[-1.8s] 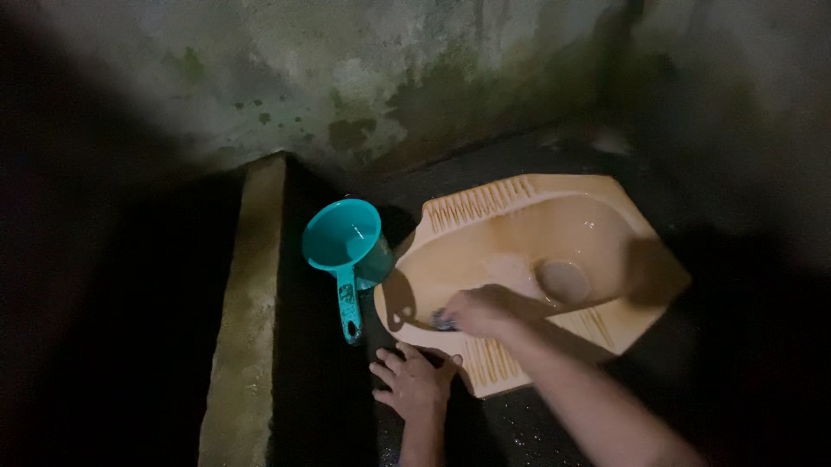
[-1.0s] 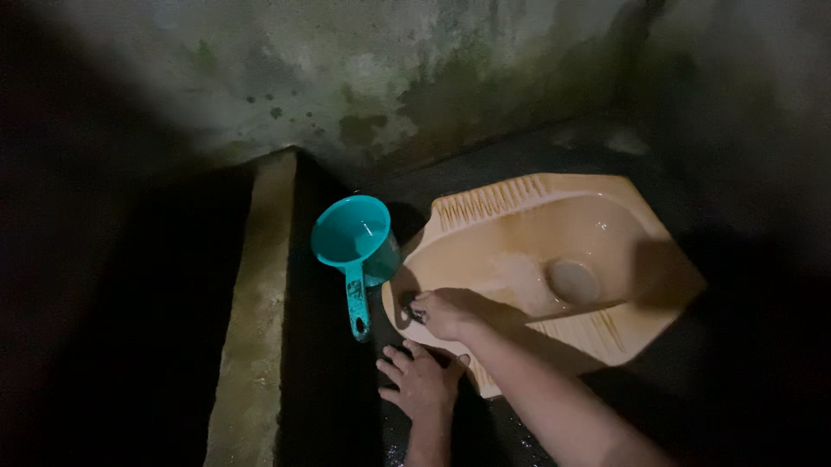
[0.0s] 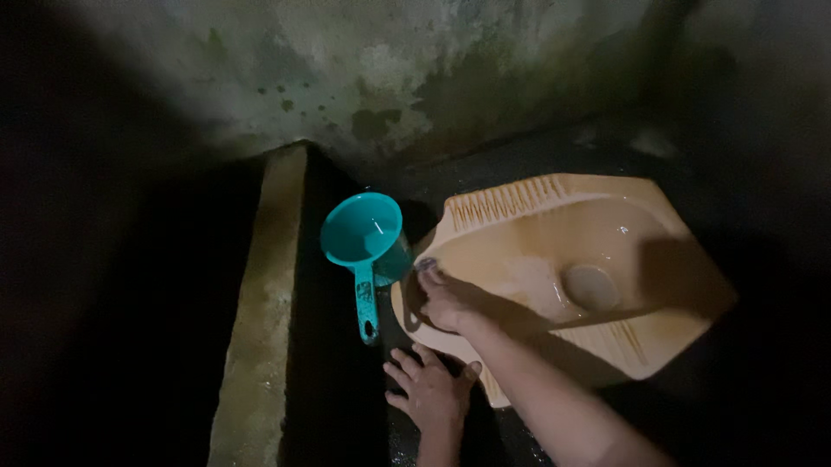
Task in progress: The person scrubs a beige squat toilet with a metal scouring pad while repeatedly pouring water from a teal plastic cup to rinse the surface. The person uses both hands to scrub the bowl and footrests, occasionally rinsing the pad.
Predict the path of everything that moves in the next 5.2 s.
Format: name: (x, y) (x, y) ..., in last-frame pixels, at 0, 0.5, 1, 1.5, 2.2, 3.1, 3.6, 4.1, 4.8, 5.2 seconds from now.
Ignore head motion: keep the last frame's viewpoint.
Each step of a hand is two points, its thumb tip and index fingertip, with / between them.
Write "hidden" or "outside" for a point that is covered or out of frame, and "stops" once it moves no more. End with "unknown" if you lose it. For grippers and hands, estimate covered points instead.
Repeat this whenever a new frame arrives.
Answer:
metal scouring pad: (426, 267) (426, 275) (445, 324) (421, 270) (416, 280) (443, 320) (423, 309) (460, 322) (485, 320) (433, 317)
right hand: (427, 302)/(422, 274) (432, 312)/(426, 280) (468, 324)/(437, 322) (426, 301)/(414, 267) (430, 309)/(410, 277) (469, 321)/(441, 319) (439, 311)/(423, 303) (480, 326)/(448, 320) (504, 326)/(473, 322) (447, 314)/(425, 303)

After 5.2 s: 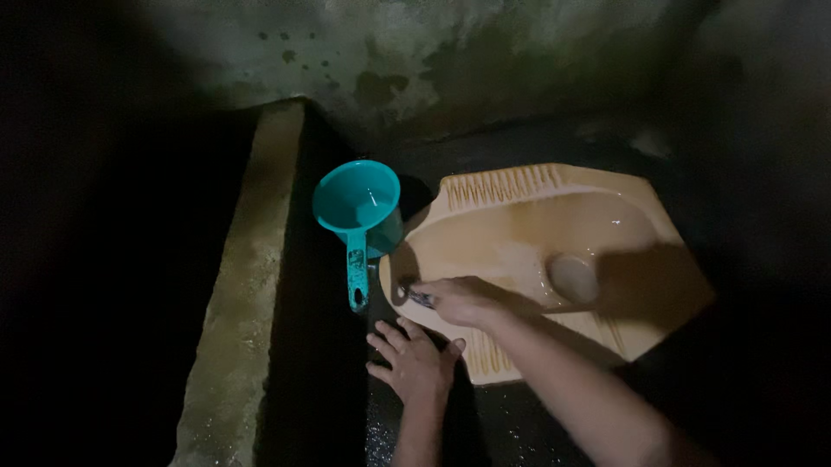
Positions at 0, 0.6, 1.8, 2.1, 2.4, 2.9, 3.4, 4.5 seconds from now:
metal scouring pad: (421, 297) (408, 288) (466, 329) (433, 310) (482, 336) (422, 306) (421, 303) (400, 289)
left hand: (461, 346)/(397, 319) (462, 346)/(396, 317) (416, 348)/(375, 336) (418, 348)/(376, 335) (416, 354)/(373, 339) (419, 357)/(380, 342) stops
right hand: (436, 295)/(414, 283) (419, 294)/(402, 276) (482, 356)/(464, 336) (447, 329)/(432, 314) (499, 355)/(477, 340) (447, 327)/(430, 315) (439, 312)/(423, 304) (422, 297)/(402, 286)

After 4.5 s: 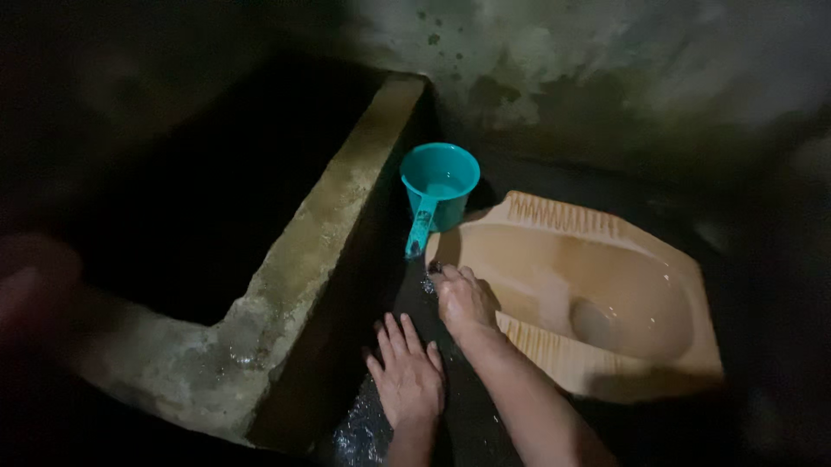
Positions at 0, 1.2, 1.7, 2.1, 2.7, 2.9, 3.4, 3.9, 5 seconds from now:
metal scouring pad: (432, 278) (477, 351) (470, 353) (502, 368) (534, 380) (555, 389) (530, 387) (496, 379) (599, 416)
left hand: (429, 344)/(400, 315) (423, 349)/(393, 321) (422, 352)/(392, 318) (419, 351)/(391, 323) (419, 357)/(390, 328) (420, 357)/(392, 328) (419, 361)/(389, 332) (422, 360)/(392, 328) (414, 359)/(385, 329)
right hand: (448, 293)/(435, 276) (481, 364)/(476, 350) (470, 364)/(469, 353) (505, 379)/(506, 360) (539, 399)/(533, 390) (550, 408)/(544, 390) (535, 415)/(528, 390) (497, 405)/(494, 392) (593, 454)/(586, 431)

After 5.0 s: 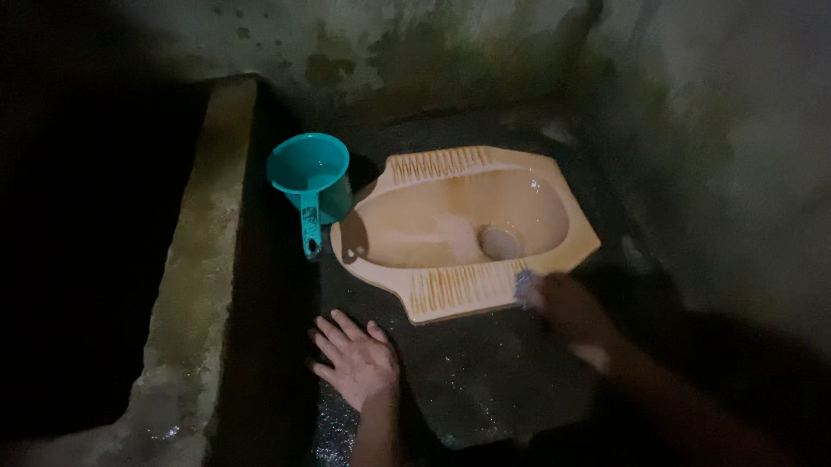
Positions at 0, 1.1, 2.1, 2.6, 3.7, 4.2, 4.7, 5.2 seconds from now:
metal scouring pad: (526, 288) (573, 276) (538, 299) (542, 298) (565, 280) (543, 298) (574, 268) (589, 257)
left hand: (368, 323)/(331, 312) (484, 325)/(430, 305) (482, 326)/(429, 304) (482, 326)/(430, 304) (485, 325)/(432, 302) (479, 327)/(430, 306) stops
right hand: (532, 318)/(522, 305) (584, 285)/(583, 284) (548, 309)/(553, 298) (545, 307)/(552, 296) (579, 299)/(574, 287) (560, 309)/(553, 302) (580, 287)/(573, 276) (603, 268)/(594, 259)

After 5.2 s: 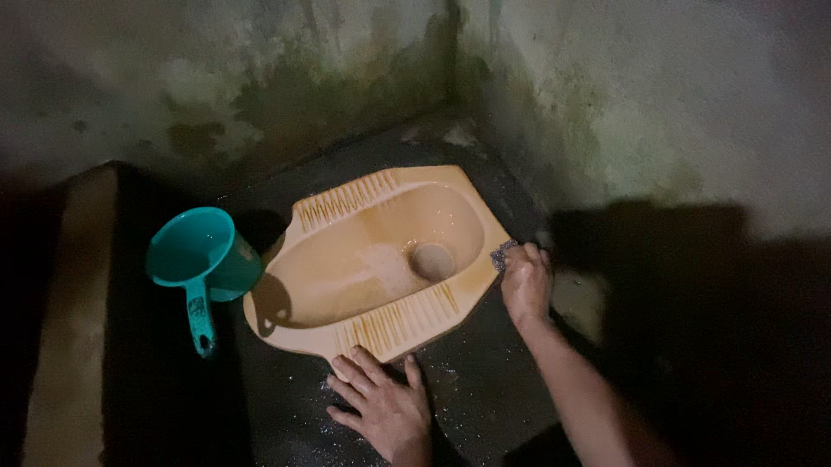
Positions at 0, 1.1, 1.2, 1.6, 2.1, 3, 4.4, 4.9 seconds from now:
metal scouring pad: (503, 256) (500, 257) (501, 258) (500, 260) (477, 289) (499, 258) (486, 221) (502, 239)
right hand: (517, 264)/(507, 257) (516, 263)/(507, 258) (511, 257)/(506, 256) (512, 265)/(502, 261) (489, 297)/(484, 291) (512, 264)/(503, 259) (502, 220)/(497, 218) (515, 237)/(507, 234)

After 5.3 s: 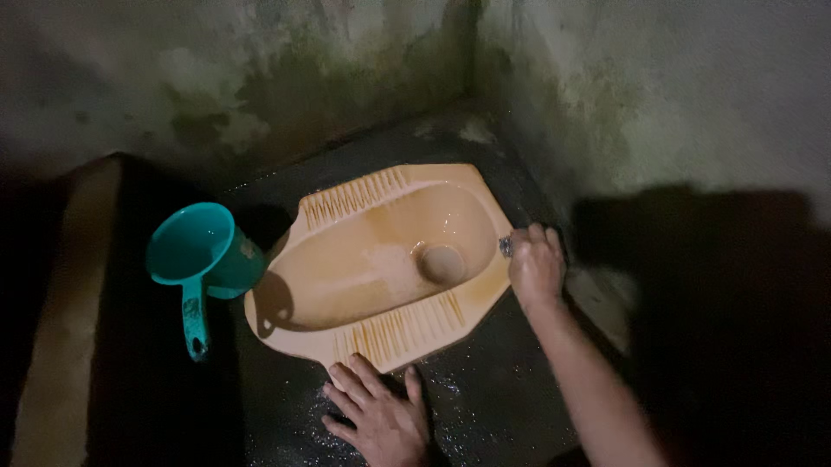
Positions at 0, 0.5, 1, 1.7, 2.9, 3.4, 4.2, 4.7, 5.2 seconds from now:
metal scouring pad: (506, 245) (481, 298) (468, 315) (463, 326) (385, 360) (395, 381) (388, 366) (416, 356) (350, 369)
left hand: (408, 369)/(347, 359) (408, 369)/(347, 359) (406, 370)/(347, 360) (408, 369)/(348, 358) (356, 409)/(306, 400) (351, 410)/(301, 399) stops
right hand: (522, 246)/(517, 236) (495, 316)/(483, 306) (481, 321)/(474, 314) (481, 344)/(468, 332) (406, 385)/(382, 352) (414, 394)/(389, 366) (409, 369)/(388, 364) (434, 364)/(411, 355) (362, 372)/(344, 369)

